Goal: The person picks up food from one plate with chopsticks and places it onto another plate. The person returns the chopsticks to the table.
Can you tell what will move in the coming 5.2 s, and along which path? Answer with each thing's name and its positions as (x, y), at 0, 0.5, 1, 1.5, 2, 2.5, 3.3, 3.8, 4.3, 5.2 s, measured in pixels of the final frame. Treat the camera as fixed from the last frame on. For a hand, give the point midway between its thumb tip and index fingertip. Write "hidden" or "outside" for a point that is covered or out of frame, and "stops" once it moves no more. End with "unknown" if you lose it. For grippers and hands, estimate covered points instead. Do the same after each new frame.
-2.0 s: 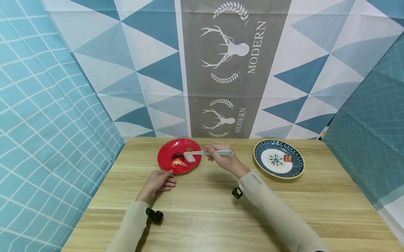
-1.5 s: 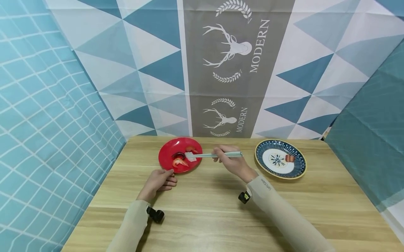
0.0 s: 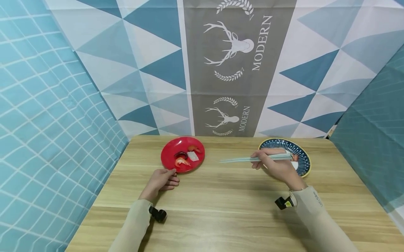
pair of pale blue chopsticks: (258, 159) (275, 161) (292, 162) (311, 163) (327, 164) (335, 164) (339, 161) (341, 159) (341, 157) (333, 155)
right hand: (252, 158) (268, 160) (284, 160) (302, 161) (316, 161) (327, 158) (334, 155) (336, 153) (335, 152) (327, 153)

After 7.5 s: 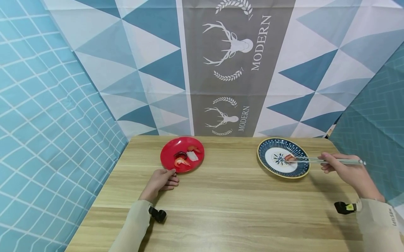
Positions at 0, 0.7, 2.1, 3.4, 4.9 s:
pair of pale blue chopsticks: (325, 161) (319, 161) (322, 155) (323, 156) (302, 150)
striped piece of pork belly: (290, 159) (285, 161) (280, 156) (282, 156) (261, 149)
right hand: (321, 157) (314, 158) (315, 154) (315, 155) (294, 150)

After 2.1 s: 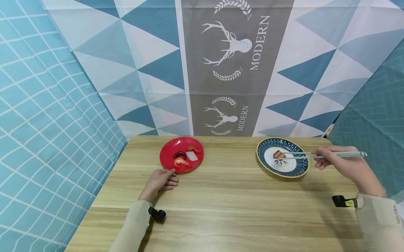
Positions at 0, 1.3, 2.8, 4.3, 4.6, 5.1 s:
pair of pale blue chopsticks: (321, 155) (321, 156) (301, 149) (285, 147) (283, 147) (281, 147)
striped piece of pork belly: (279, 155) (281, 156) (260, 149) (247, 147) stops
right hand: (314, 153) (314, 155) (292, 149) (277, 146) (276, 146) (273, 146)

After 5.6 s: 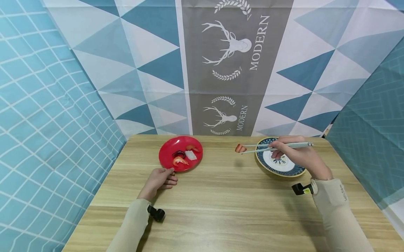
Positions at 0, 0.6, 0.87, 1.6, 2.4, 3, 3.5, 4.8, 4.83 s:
pair of pale blue chopsticks: (276, 147) (275, 148) (274, 148) (271, 149) stops
striped piece of pork belly: (241, 149) (239, 150) (238, 151) (236, 152) (234, 153) stops
right hand: (269, 147) (267, 148) (267, 148) (264, 150) (261, 150) stops

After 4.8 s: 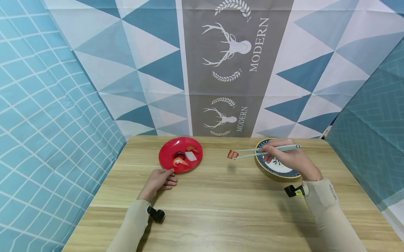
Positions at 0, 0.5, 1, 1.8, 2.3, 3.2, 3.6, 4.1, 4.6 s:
pair of pale blue chopsticks: (268, 150) (265, 149) (262, 149) (258, 149) (257, 148) (253, 148) (250, 147) (248, 147) (247, 146)
striped piece of pork belly: (233, 155) (230, 154) (228, 154) (225, 154) (224, 154) (221, 153) (219, 153) (217, 153) (215, 152)
right hand: (260, 151) (257, 151) (255, 150) (250, 149) (249, 149) (245, 149) (244, 148) (242, 148) (240, 147)

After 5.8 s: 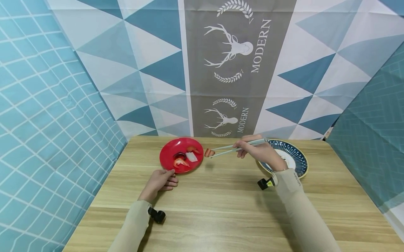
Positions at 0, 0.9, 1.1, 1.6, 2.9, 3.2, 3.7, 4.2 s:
pair of pale blue chopsticks: (239, 147) (231, 146) (229, 146) (225, 149) (218, 151) (217, 149) (214, 149) (210, 146)
striped piece of pork belly: (210, 153) (204, 154) (203, 154) (200, 159) (195, 159) (194, 157) (191, 156) (188, 151)
right hand: (233, 147) (223, 146) (222, 146) (217, 150) (211, 151) (210, 150) (206, 150) (201, 149)

